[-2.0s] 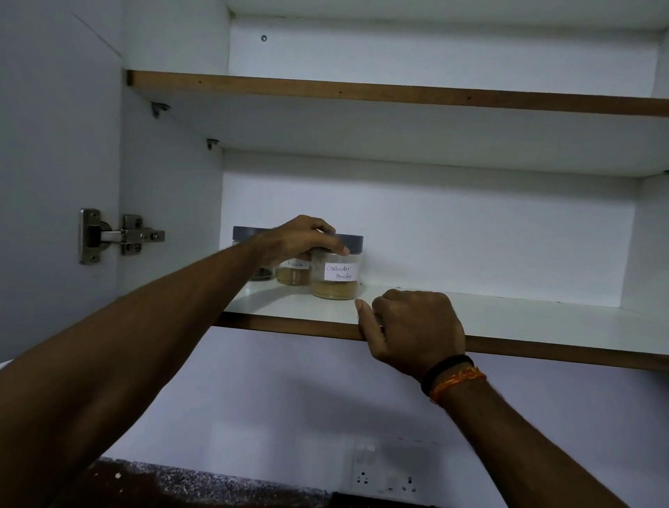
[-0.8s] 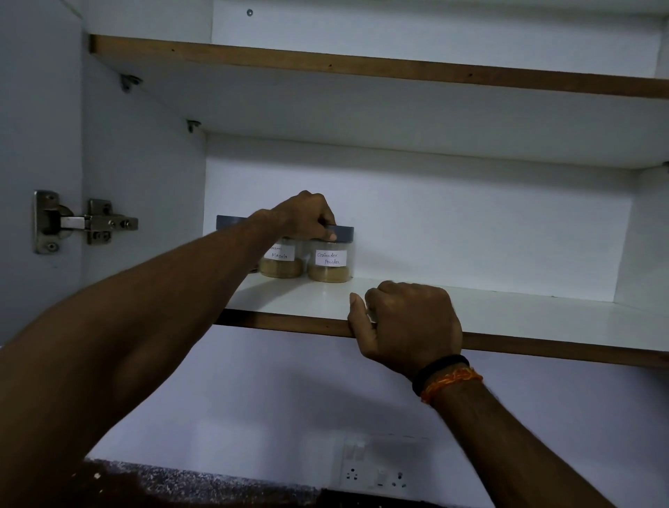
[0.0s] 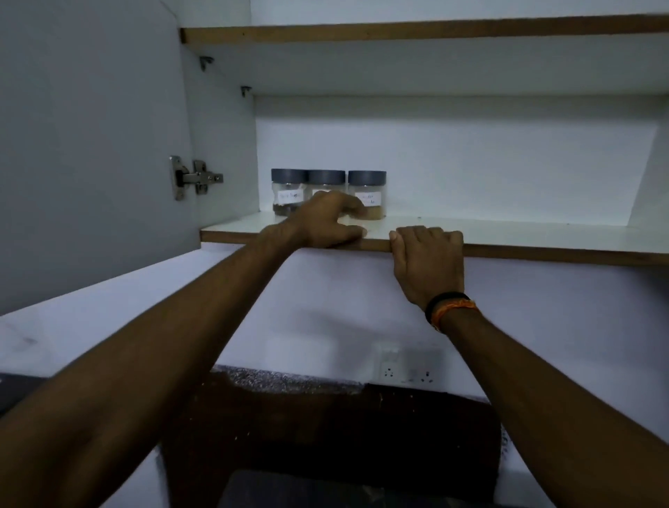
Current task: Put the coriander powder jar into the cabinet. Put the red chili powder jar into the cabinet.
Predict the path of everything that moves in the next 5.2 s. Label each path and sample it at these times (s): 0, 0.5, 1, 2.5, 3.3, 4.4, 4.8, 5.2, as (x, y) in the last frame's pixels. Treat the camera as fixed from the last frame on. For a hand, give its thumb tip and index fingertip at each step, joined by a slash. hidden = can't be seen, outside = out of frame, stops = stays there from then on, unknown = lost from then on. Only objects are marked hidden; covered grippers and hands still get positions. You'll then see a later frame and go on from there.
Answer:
red chili powder jar with steel lid: hidden outside outside outside (353, 503) (412, 294) (439, 201) (447, 194)
left hand: (362, 230)/(361, 212) (331, 363)/(336, 344) outside outside outside/(326, 495) (409, 341)/(375, 269) (433, 248)/(406, 170) (431, 180)/(418, 180)
right hand: (399, 236)/(406, 245) (365, 398)/(358, 368) outside outside (372, 457)/(353, 449) (435, 245)/(406, 245) (465, 151)/(428, 166) (472, 148)/(442, 160)

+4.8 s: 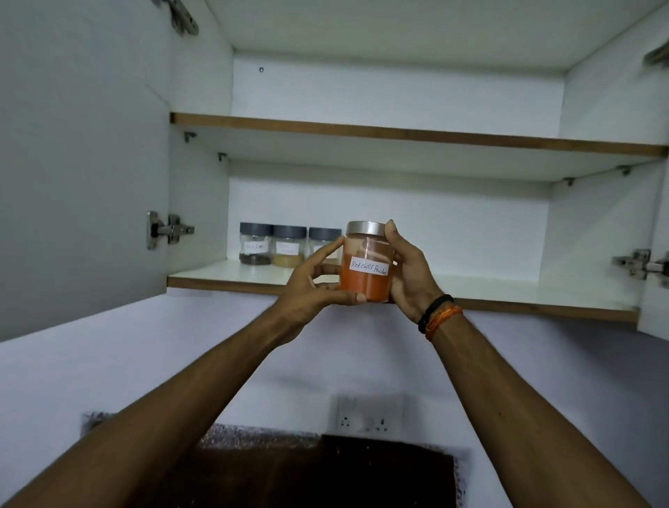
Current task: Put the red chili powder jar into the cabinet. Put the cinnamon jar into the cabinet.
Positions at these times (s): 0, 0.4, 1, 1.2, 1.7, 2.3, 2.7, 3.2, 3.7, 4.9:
red chili powder jar with steel lid: (367, 262) (378, 256) (378, 258) (373, 258) (372, 257) (361, 253) stops
left hand: (365, 298)/(346, 236) (366, 244)/(359, 243) (379, 237)/(376, 231) (377, 237)/(372, 232) (377, 240)/(375, 232) (363, 235)/(364, 228) (360, 234)/(361, 226) (353, 234)/(352, 212) (366, 292)/(364, 283) outside
right hand: (388, 225)/(364, 233) (397, 221)/(378, 228) (395, 224)/(380, 229) (405, 234)/(392, 248) (409, 272)/(415, 293) (411, 273)/(415, 292) (411, 273)/(415, 290) (413, 275)/(417, 294) (409, 287)/(413, 305) outside

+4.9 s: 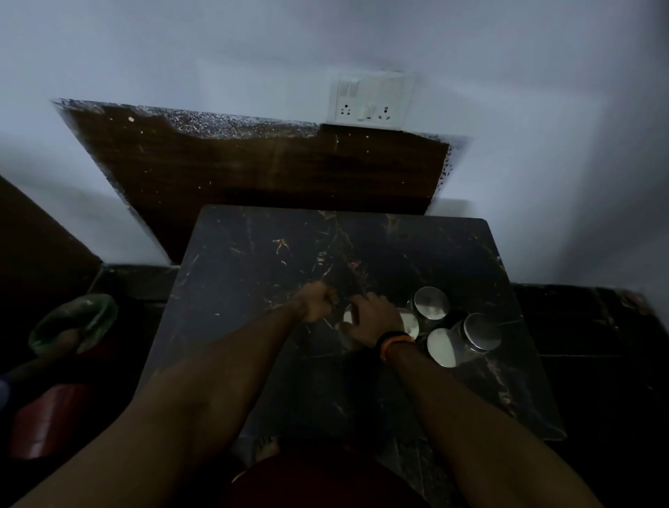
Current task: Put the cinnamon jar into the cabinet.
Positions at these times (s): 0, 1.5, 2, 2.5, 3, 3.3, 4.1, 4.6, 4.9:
cinnamon jar with steel lid: (352, 320) (366, 200) (390, 167) outside outside outside outside outside outside
left hand: (329, 306)/(337, 304) (352, 220)/(355, 200) (372, 183)/(364, 162) outside outside outside outside outside outside
right hand: (338, 325)/(353, 305) (389, 178)/(388, 165) (414, 130)/(396, 133) outside outside outside outside outside outside

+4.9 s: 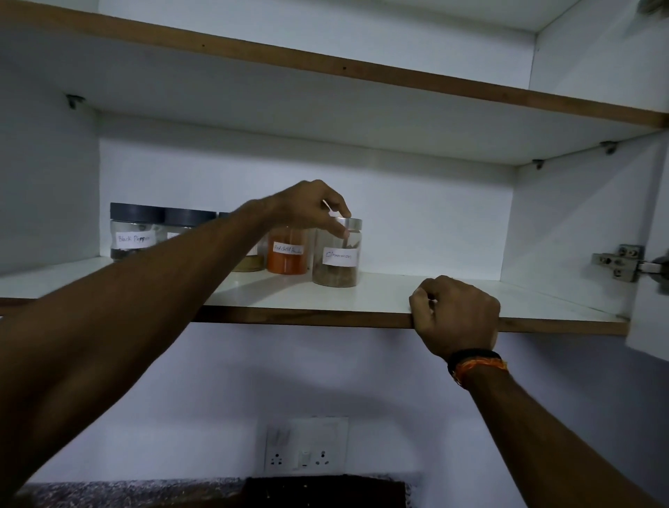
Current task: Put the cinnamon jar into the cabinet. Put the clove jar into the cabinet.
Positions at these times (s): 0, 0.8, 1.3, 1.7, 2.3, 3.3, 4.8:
left hand: (347, 227)/(349, 217) (339, 229)/(337, 221) (351, 228)/(350, 202) (381, 309)/(379, 273) outside outside outside
right hand: (425, 287)/(424, 306) (424, 289)/(424, 304) (425, 290)/(427, 306) (424, 299)/(425, 320) outside outside outside

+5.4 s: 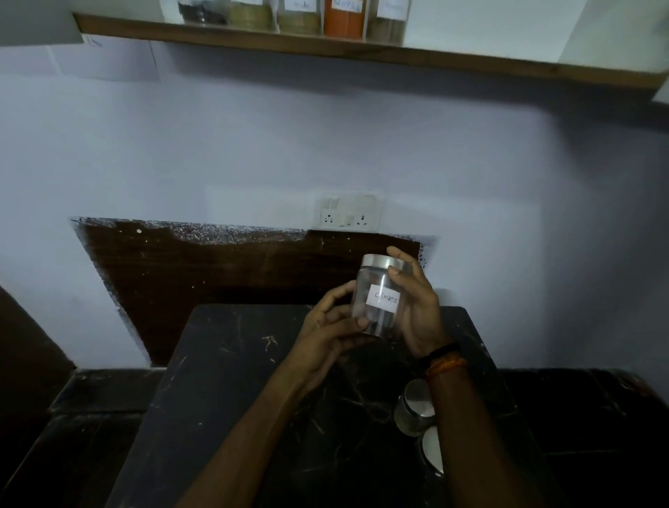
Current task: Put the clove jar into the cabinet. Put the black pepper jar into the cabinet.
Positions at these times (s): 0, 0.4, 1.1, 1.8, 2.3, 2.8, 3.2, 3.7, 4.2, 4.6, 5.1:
clove jar with steel lid: (378, 295) (410, 193) (462, 59) outside (450, 17) (432, 18) (426, 18) stops
left hand: (368, 322)/(359, 286) (396, 191)/(392, 178) (485, 11)/(469, 18) outside outside outside outside outside (486, 45)/(481, 34) (481, 129)/(499, 79) (435, 291)/(443, 255)
right hand: (388, 273)/(388, 253) (424, 155)/(417, 145) outside (508, 25)/(504, 60) (511, 40)/(507, 68) (515, 38)/(507, 64) (513, 39)/(506, 62) (513, 41)/(507, 64) (517, 43)/(505, 65) (493, 123)/(506, 84) (446, 291)/(451, 263)

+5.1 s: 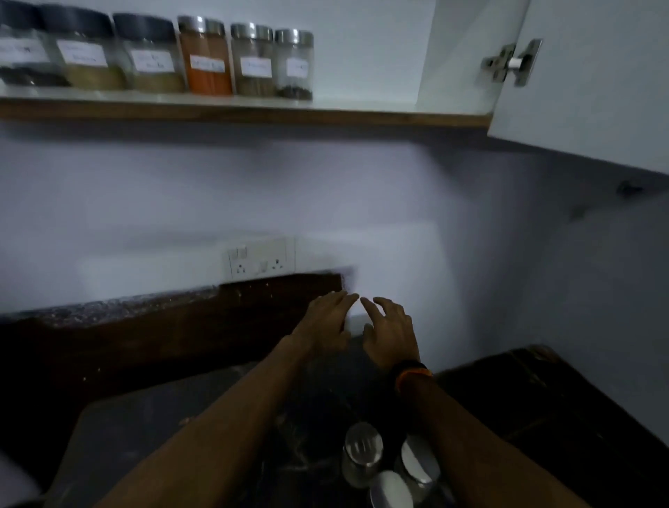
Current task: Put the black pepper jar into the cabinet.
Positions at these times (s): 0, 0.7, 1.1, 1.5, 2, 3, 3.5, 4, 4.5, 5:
black pepper jar with steel lid: (391, 492) (391, 492) outside (378, 477) (353, 402) (366, 330) (374, 306) (383, 232) (387, 136) (374, 34)
left hand: (351, 331)/(353, 291) (373, 469)/(364, 436) (360, 490)/(360, 471) (342, 462)/(349, 457) (310, 395)/(337, 389) (358, 360)/(332, 319) (359, 330)/(338, 298) (372, 202)/(352, 203) (392, 103)/(371, 101) (384, 1)/outside
right hand: (361, 328)/(362, 298) (377, 487)/(377, 462) outside/(381, 473) (364, 489)/(360, 442) (361, 384)/(354, 342) (369, 289)/(351, 283) (380, 266)/(359, 263) (391, 193)/(370, 187) (405, 85)/(381, 84) (392, 77)/(384, 85)

